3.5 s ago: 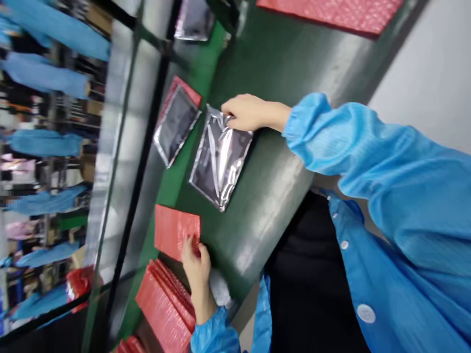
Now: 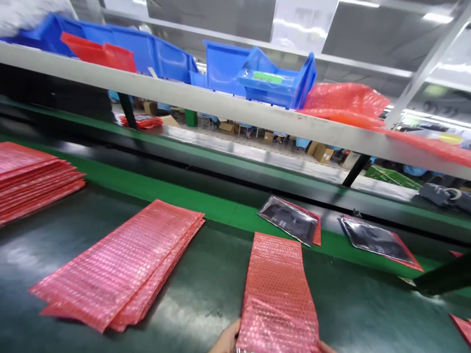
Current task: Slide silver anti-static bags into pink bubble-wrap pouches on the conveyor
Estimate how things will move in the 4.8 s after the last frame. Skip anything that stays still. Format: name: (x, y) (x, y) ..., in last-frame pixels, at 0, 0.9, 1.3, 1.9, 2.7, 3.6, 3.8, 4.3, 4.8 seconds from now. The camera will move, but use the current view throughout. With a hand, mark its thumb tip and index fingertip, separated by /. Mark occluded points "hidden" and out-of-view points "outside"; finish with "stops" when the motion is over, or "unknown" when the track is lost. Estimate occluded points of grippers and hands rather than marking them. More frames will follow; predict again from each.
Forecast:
pink bubble-wrap pouch: hidden hidden hidden outside (263, 270) (147, 248) stops
silver anti-static bag: (288, 220) (288, 220) (288, 220) (288, 220) (288, 220) (288, 220) (288, 220) (255, 209) (262, 204)

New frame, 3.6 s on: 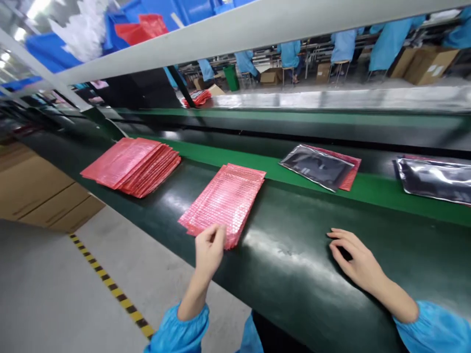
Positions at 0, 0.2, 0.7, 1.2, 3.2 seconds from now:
silver anti-static bag: (316, 167) (316, 167) (305, 163) (320, 155) (409, 246)
pink bubble-wrap pouch: (347, 169) (347, 169) (347, 169) (347, 169) (299, 178)
left hand: (226, 224)/(220, 244) (281, 202)/(278, 209) (288, 155)/(284, 158) (315, 176)/(313, 171) (281, 190)/(274, 182)
right hand: (333, 248)/(331, 249) (364, 247)/(362, 249) (380, 241)/(374, 243) (350, 171)/(351, 181) (462, 260)/(462, 265)

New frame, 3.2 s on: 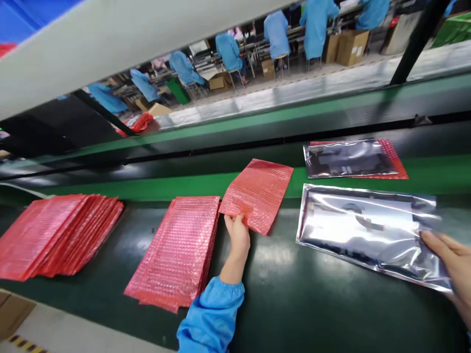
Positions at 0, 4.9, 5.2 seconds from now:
silver anti-static bag: (372, 233) (265, 268) (237, 210)
pink bubble-wrap pouch: (258, 194) (270, 261) (256, 250)
left hand: (243, 212)/(235, 205) (207, 298)/(209, 339) (163, 245)/(175, 278)
right hand: (414, 234)/(416, 236) (309, 257)/(323, 264) (299, 215)/(328, 230)

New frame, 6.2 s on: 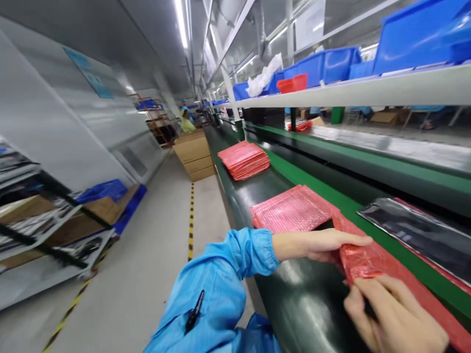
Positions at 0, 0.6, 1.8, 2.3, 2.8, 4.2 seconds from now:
pink bubble-wrap pouch: (372, 270) (284, 210) (282, 205) stops
silver anti-static bag: (419, 233) (419, 233) (383, 226) outside outside hidden
pink bubble-wrap pouch: outside outside (404, 257) (395, 246) outside (444, 277)
left hand: (374, 244)/(374, 261) (276, 221)/(269, 231) (359, 246)/(364, 256) (349, 234)/(343, 235) (383, 305)/(394, 295) (357, 262)/(369, 273)
right hand: (357, 295)/(349, 289) (334, 322)/(326, 328) (420, 291)/(421, 315) outside unknown

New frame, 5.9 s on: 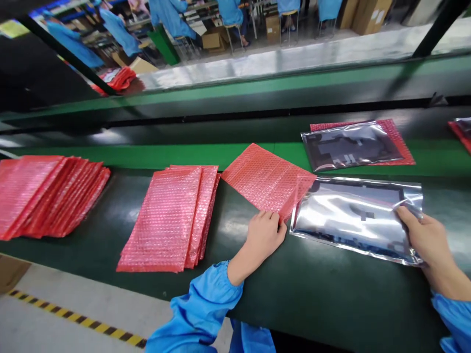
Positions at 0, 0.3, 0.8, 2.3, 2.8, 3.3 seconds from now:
silver anti-static bag: (357, 218) (361, 213) (359, 206) hidden hidden (312, 334)
pink bubble-wrap pouch: (268, 181) (269, 177) (270, 181) hidden hidden (273, 268)
left hand: (279, 221)/(277, 228) (282, 223)/(281, 229) (310, 238)/(312, 243) unknown
right hand: (394, 211)/(397, 220) (398, 208)/(402, 216) (386, 207)/(384, 217) unknown

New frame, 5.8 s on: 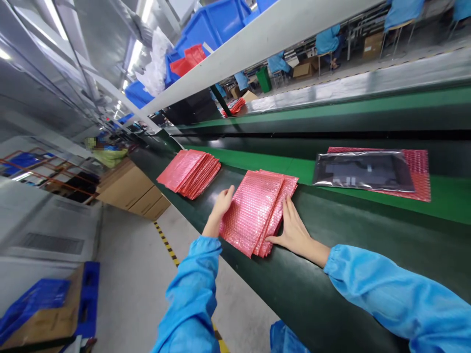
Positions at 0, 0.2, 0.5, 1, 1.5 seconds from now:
silver anti-static bag: (364, 171) (364, 171) (364, 171) (364, 171) (348, 163)
pink bubble-wrap pouch: (416, 175) (416, 175) (416, 175) (399, 163) (397, 168)
right hand: (265, 235)/(285, 193) (266, 238)/(287, 198) (262, 229)/(273, 191) (373, 178)/(390, 174) (368, 178)/(372, 185)

